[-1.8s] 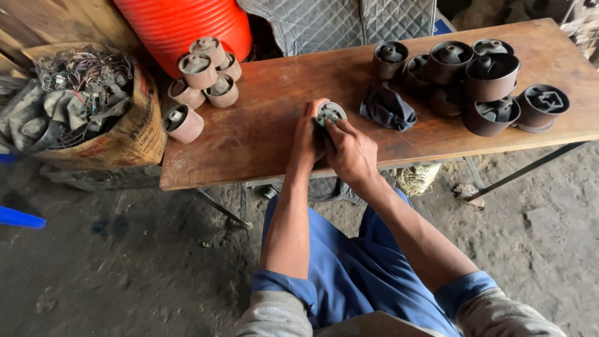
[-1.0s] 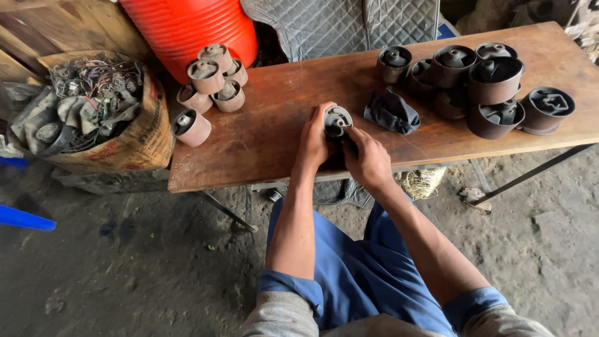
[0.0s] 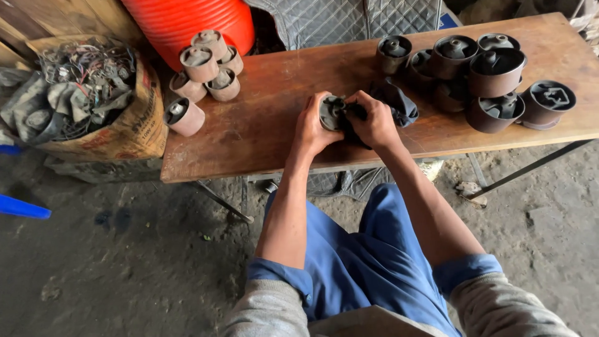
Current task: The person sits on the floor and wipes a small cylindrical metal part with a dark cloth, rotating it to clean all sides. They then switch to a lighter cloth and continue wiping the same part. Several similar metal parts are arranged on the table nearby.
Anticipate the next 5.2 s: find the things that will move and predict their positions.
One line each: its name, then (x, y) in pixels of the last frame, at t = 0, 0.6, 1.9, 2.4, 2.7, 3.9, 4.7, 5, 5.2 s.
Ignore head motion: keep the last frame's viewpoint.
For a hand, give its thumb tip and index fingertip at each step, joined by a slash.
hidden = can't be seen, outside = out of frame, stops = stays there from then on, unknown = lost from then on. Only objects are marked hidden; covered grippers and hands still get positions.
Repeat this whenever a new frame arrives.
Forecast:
cylindrical metal bushing: (331, 113) (332, 113) (333, 114) (334, 114) (333, 113) (332, 115) (335, 114) (340, 115) (343, 120)
dark green cloth: (355, 124) (354, 131) (357, 130) (353, 136) (356, 130) (342, 139) (366, 129) (362, 122) (362, 120)
left hand: (342, 136)/(331, 95) (342, 134)/(330, 95) (344, 134)/(332, 96) (343, 132)/(331, 95) (346, 132)/(331, 95) (335, 129)/(330, 94) (357, 124)/(328, 93) (364, 104)/(334, 104) (345, 92)/(325, 116)
right hand: (347, 112)/(346, 100) (354, 133)/(346, 113) (359, 121)/(349, 113) (350, 132)/(337, 121) (356, 123)/(349, 112) (341, 140)/(339, 133) (362, 125)/(364, 114) (351, 136)/(363, 110) (348, 125)/(359, 112)

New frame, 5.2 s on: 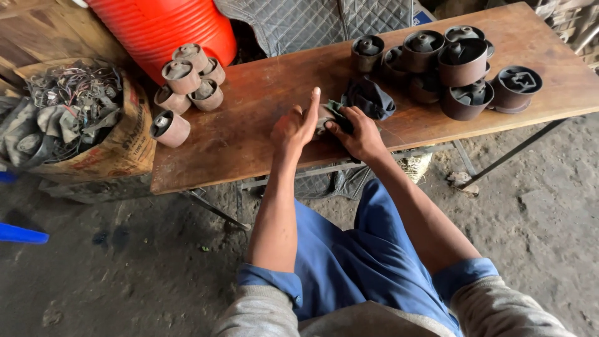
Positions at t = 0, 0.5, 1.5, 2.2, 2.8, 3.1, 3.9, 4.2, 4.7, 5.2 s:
cylindrical metal bushing: (321, 121) (319, 129) (312, 112) stops
dark green cloth: (341, 120) (336, 122) (337, 136) (312, 109) (325, 116) (316, 114) (324, 117) (325, 122) (328, 119) (323, 121)
left hand: (319, 94)/(304, 119) (312, 102)/(311, 93) (310, 132)/(309, 88) (319, 132)/(309, 92) stops
right hand: (328, 126)/(337, 112) (328, 115)/(334, 127) (322, 128)/(329, 133) (318, 113)/(307, 102) (331, 106)/(316, 95) (316, 106)/(317, 100) (329, 110)/(319, 100) (329, 124)/(322, 105) (322, 108)/(328, 94) (326, 115)/(321, 103)

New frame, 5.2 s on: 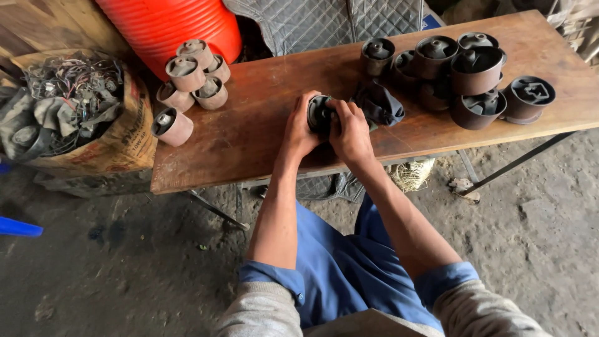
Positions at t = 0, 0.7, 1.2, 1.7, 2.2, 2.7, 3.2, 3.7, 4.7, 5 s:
dark green cloth: (330, 124) (332, 130) (339, 137) (339, 120) (338, 118) (338, 137) (333, 141) (364, 145) stops
left hand: (330, 135)/(319, 92) (323, 132)/(319, 92) (328, 131)/(321, 92) (328, 135)/(317, 94) (327, 132)/(317, 92) (328, 130)/(314, 92) (324, 128)/(314, 92) (320, 135)/(315, 93) (320, 128)/(316, 97) (318, 131)/(311, 95)
right hand: (334, 117)/(330, 105) (334, 126)/(331, 116) (333, 130)/(334, 125) (335, 110)/(327, 101) (339, 111)/(334, 101) (335, 132)/(328, 120) (332, 124)/(325, 118) (324, 121)/(323, 116) (320, 127)/(320, 119) (318, 135)/(320, 129)

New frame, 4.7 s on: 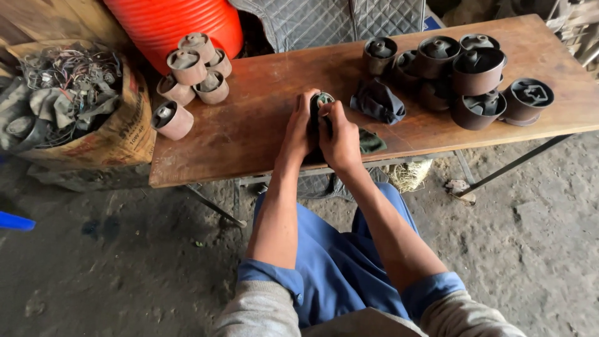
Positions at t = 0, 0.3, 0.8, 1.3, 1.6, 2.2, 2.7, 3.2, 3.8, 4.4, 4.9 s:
dark green cloth: (365, 142) (363, 139) (337, 139) (371, 145) (369, 144) (347, 146) (355, 133) (343, 128) (337, 133) (347, 141) (354, 139)
left hand: (322, 124)/(319, 92) (320, 126)/(314, 90) (321, 126)/(318, 88) (323, 124)/(316, 89) (324, 121)/(318, 88) (324, 127)/(319, 87) (329, 129)/(324, 88) (331, 131)/(328, 88) (331, 131)/(328, 87) (328, 130)/(327, 89) (338, 124)/(317, 86)
right hand: (322, 122)/(323, 114) (320, 130)/(323, 124) (336, 131)/(330, 117) (328, 135)/(331, 118) (319, 129)/(322, 122) (340, 136)/(332, 124) (352, 109)/(355, 98) (343, 105)/(333, 95) (340, 106)/(336, 101) (351, 120)/(353, 119) (359, 115)/(359, 108)

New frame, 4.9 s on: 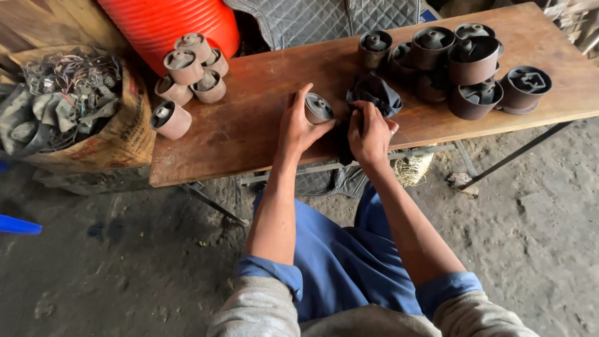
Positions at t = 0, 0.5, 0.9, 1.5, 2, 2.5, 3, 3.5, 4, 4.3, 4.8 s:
dark green cloth: (350, 136) (352, 135) (347, 130) (404, 86) (411, 97) stops
blue-gray cloth: (375, 95) (375, 95) (375, 95) (375, 95) (360, 86) (367, 81) (355, 78) (309, 97) (308, 83) (308, 81) (301, 96)
left hand: (335, 122)/(312, 84) (330, 78)/(311, 94) (325, 81)/(306, 93) (307, 86)/(308, 115) (333, 98)/(313, 112) (345, 109)/(318, 92) (334, 114)/(313, 89) (315, 94)/(314, 98) (327, 107)/(318, 99) (326, 110)/(315, 101) (305, 96)/(310, 94)
right hand: (356, 112)/(355, 105) (352, 110)/(354, 102) (341, 143)/(337, 112) (391, 90)/(399, 76) (353, 94)/(366, 90) (400, 60)/(385, 61) (355, 70)/(352, 60) (309, 101)/(307, 86) (311, 81)/(310, 79) (313, 82)/(310, 82) (314, 113)/(309, 103)

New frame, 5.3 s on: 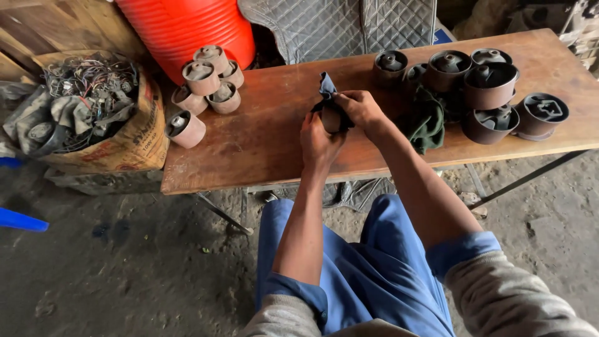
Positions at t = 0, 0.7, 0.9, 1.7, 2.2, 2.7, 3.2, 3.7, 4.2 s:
cylindrical metal bushing: (331, 119) (331, 131) (330, 138) (331, 122) (327, 136) (330, 122) stops
blue-gray cloth: (329, 95) (322, 113) (320, 128) (328, 96) (321, 122) (377, 106) (356, 113) stops
left hand: (344, 126)/(330, 118) (334, 120)/(328, 117) (335, 122)/(329, 121) (342, 131)/(329, 123) (333, 124)/(323, 115) (349, 124)/(323, 125) (340, 141)/(321, 117) (343, 129)/(320, 112) (346, 128)/(325, 121)
right hand: (333, 95)/(330, 99) (331, 122)/(327, 117) (328, 141)/(324, 132) (333, 97)/(336, 114) (331, 131)/(329, 119) (388, 112)/(376, 111) (359, 118)/(355, 120) (364, 119)/(356, 121) (366, 119)/(357, 121)

